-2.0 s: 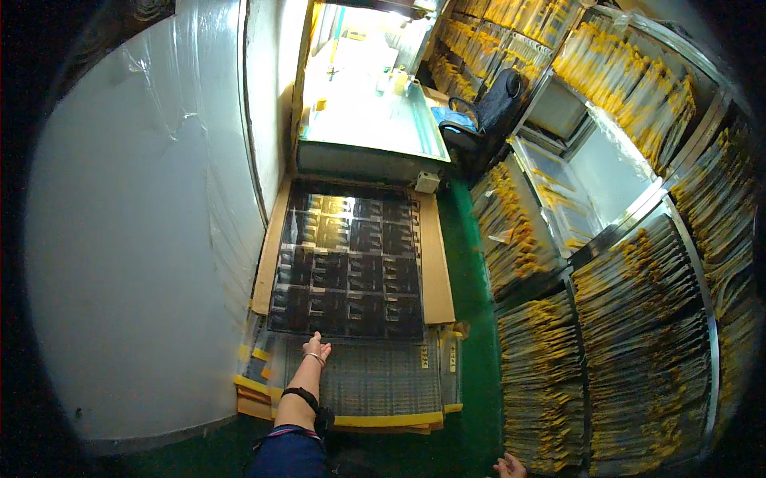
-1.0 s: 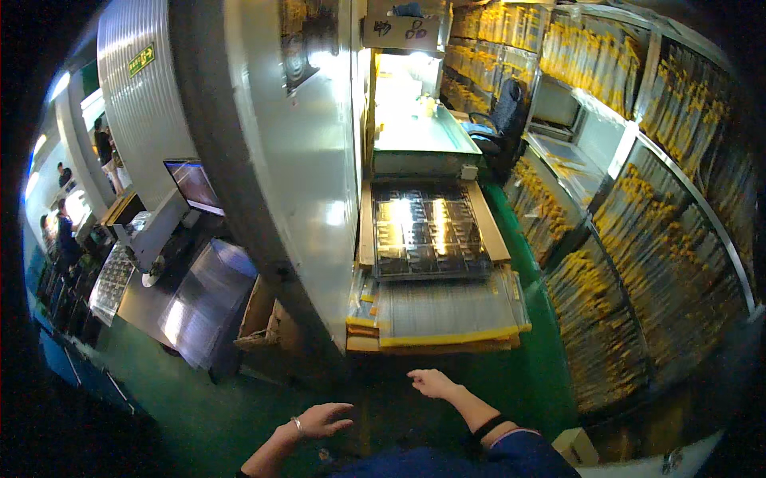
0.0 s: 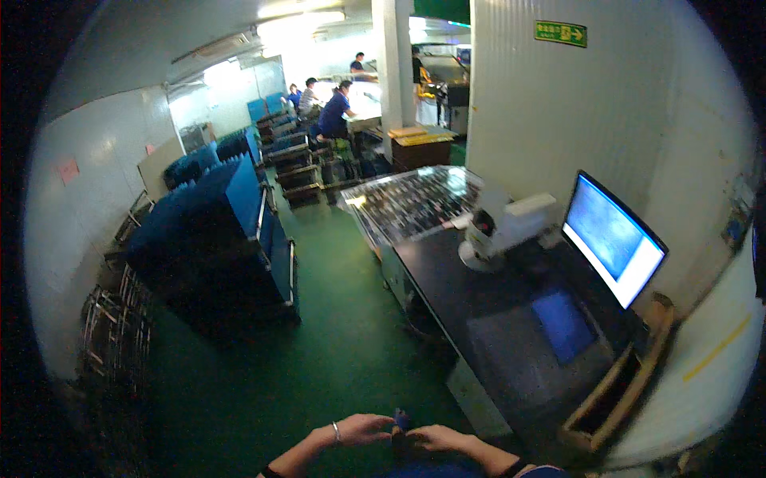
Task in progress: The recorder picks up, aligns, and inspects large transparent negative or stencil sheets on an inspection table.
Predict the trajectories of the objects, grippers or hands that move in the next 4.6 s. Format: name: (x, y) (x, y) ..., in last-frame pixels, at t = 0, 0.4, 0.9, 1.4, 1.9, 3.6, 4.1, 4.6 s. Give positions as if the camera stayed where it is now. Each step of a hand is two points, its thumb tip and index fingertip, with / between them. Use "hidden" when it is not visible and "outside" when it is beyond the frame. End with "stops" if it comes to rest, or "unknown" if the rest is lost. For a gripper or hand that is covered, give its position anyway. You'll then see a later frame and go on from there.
transparent film sheet with black circuit patterns: (413, 201) (413, 201) (413, 201) (402, 197) (393, 181) (379, 204) (385, 231) (395, 249)
left hand: (389, 437)/(393, 420) (363, 325)/(365, 317) (395, 266)/(405, 241) (399, 246)/(401, 244) (385, 231)/(392, 226) (332, 209)/(334, 210) (320, 223)/(319, 221) (314, 225)/(315, 222)
right hand: (416, 445)/(405, 436) (392, 350)/(382, 338) (414, 316)/(418, 310) (381, 275)/(385, 271) (401, 238)/(403, 228) (403, 276)/(403, 279) (366, 316)/(365, 320) (360, 326)/(356, 330)

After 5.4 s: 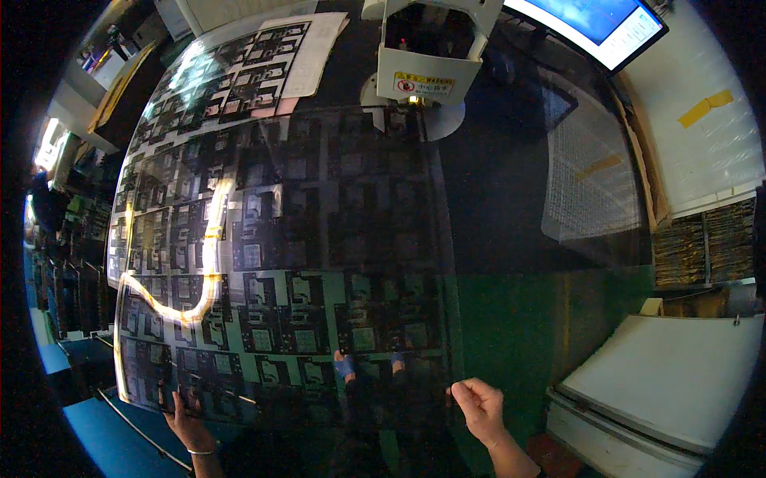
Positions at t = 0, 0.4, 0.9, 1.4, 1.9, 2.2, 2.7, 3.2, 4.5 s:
transparent film sheet with black circuit patterns: (287, 257) (301, 252) (303, 250) (305, 249) (309, 249) (309, 249) (308, 251) (299, 269) (301, 264)
left hand: (173, 394)/(162, 384) (189, 401)/(182, 389) (192, 404)/(187, 393) (194, 406)/(187, 396) (198, 408)/(192, 398) (196, 407)/(192, 399) (195, 407)/(192, 399) (198, 421)/(184, 405) (214, 420)/(193, 408)
right hand: (455, 388)/(451, 392) (475, 377)/(470, 383) (479, 371)/(474, 377) (483, 370)/(478, 372) (490, 366)/(484, 371) (489, 365)/(484, 372) (489, 366)/(483, 370) (490, 381)/(488, 384) (497, 367)/(495, 370)

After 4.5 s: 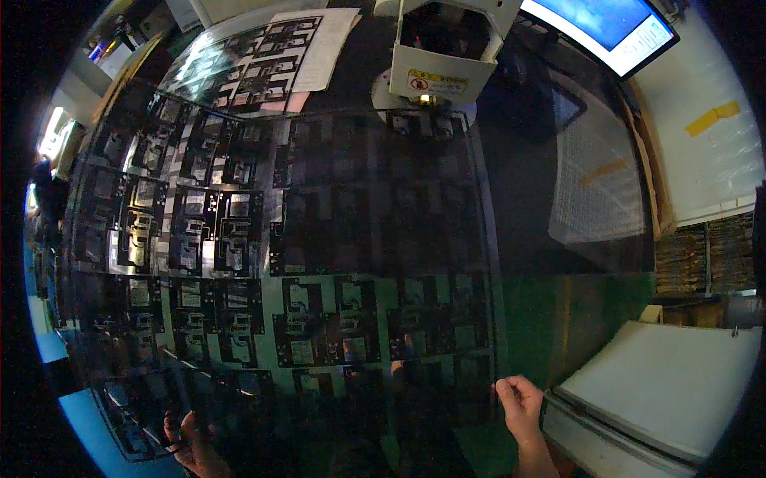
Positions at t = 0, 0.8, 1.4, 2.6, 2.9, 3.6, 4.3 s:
transparent film sheet with black circuit patterns: (293, 265) (279, 252) (281, 251) (280, 258) (290, 267) (321, 262) (325, 258)
left hand: (191, 423)/(170, 408) (168, 421)/(153, 405) (171, 420)/(153, 405) (177, 410)/(167, 396) (188, 420)/(164, 398) (198, 419)/(179, 401) (199, 416)/(181, 396)
right hand: (498, 385)/(496, 388) (488, 378)/(488, 381) (494, 377)/(493, 381) (489, 376)/(488, 376) (505, 390)/(505, 390) (538, 373)/(537, 376) (544, 370)/(541, 374)

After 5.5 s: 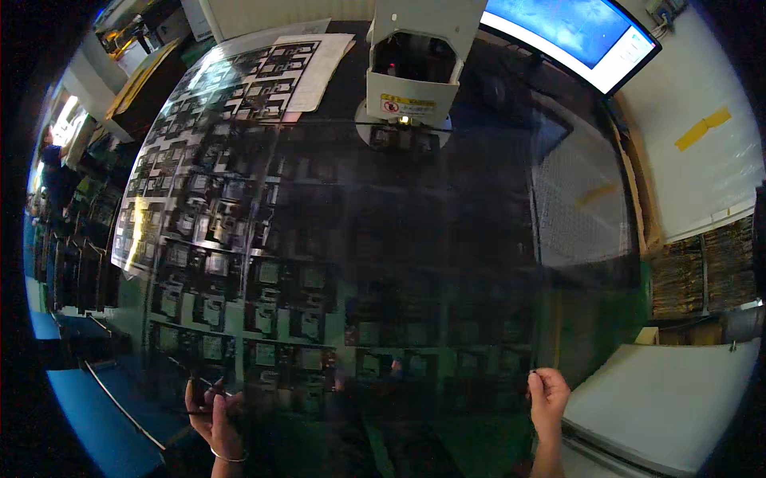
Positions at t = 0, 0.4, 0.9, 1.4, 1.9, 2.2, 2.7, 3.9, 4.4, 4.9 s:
transparent film sheet with black circuit patterns: (345, 265) (369, 253) (368, 251) (368, 249) (370, 247) (370, 246) (370, 248) (430, 259) (433, 254) (433, 253)
left hand: (219, 399)/(197, 379) (233, 392)/(211, 371) (233, 390)/(210, 369) (235, 388)/(211, 366) (237, 386)/(213, 365) (236, 385)/(213, 365) (238, 383)/(216, 363) (257, 395)/(249, 378) (261, 390)/(254, 374) (260, 388)/(253, 374)
right hand: (532, 377)/(534, 375) (549, 366)/(550, 362) (550, 360)/(551, 356) (552, 358)/(553, 352) (554, 355)/(556, 349) (554, 355)/(557, 346) (523, 394)/(524, 380) (564, 388)/(568, 377) (569, 383)/(572, 372) (569, 381)/(572, 369)

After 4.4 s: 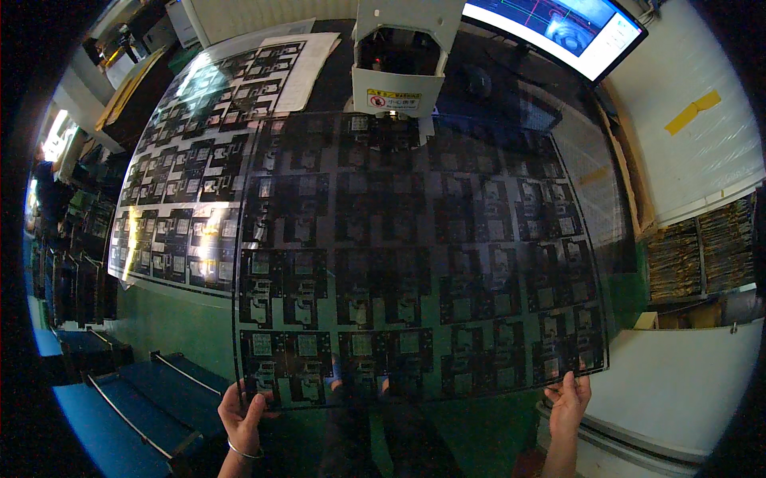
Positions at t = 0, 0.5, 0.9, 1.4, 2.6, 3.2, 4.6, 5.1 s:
transparent film sheet with black circuit patterns: (427, 250) (428, 249) (428, 248) (429, 247) (429, 248) (429, 247) (470, 258) (468, 252)
left hand: (261, 397)/(254, 382) (260, 395)/(253, 381) (259, 395)/(254, 382) (257, 395)/(250, 378) (251, 390)/(241, 372) (251, 389)/(242, 373) (280, 385)/(278, 386) (278, 378)/(278, 376)
right hand: (573, 373)/(576, 362) (573, 370)/(575, 359) (574, 370)/(576, 356) (575, 370)/(576, 362) (576, 367)/(577, 365) (577, 367)/(579, 361) (597, 382)/(599, 374) (595, 378)/(598, 369)

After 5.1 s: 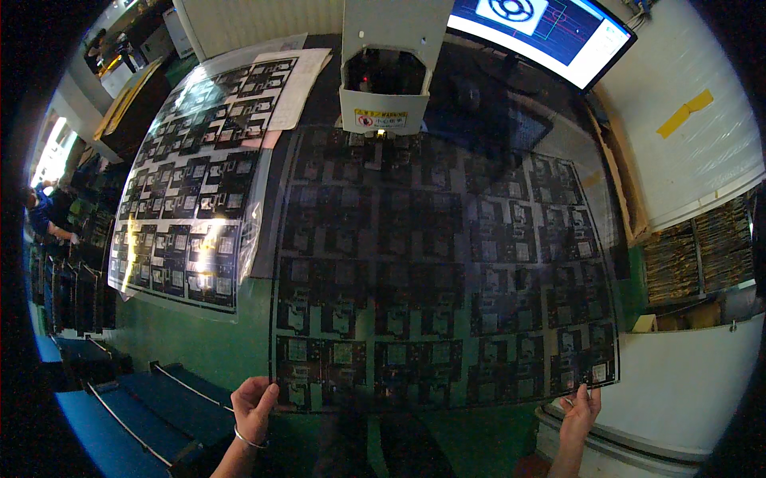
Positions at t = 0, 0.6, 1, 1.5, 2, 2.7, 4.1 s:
transparent film sheet with black circuit patterns: (457, 265) (452, 262) (460, 271) (479, 277) (484, 273) (482, 272) (498, 283)
left hand: (274, 390)/(274, 387) (272, 390)/(272, 381) (287, 395)/(285, 399) (305, 402)/(300, 405) (311, 391)/(308, 393) (311, 387)/(308, 390) (333, 404)/(327, 409)
right hand: (587, 385)/(592, 376) (583, 382)/(584, 376) (591, 391)/(596, 384) (601, 402)/(611, 401) (602, 407)/(612, 403) (602, 403)/(610, 398) (609, 411)/(611, 409)

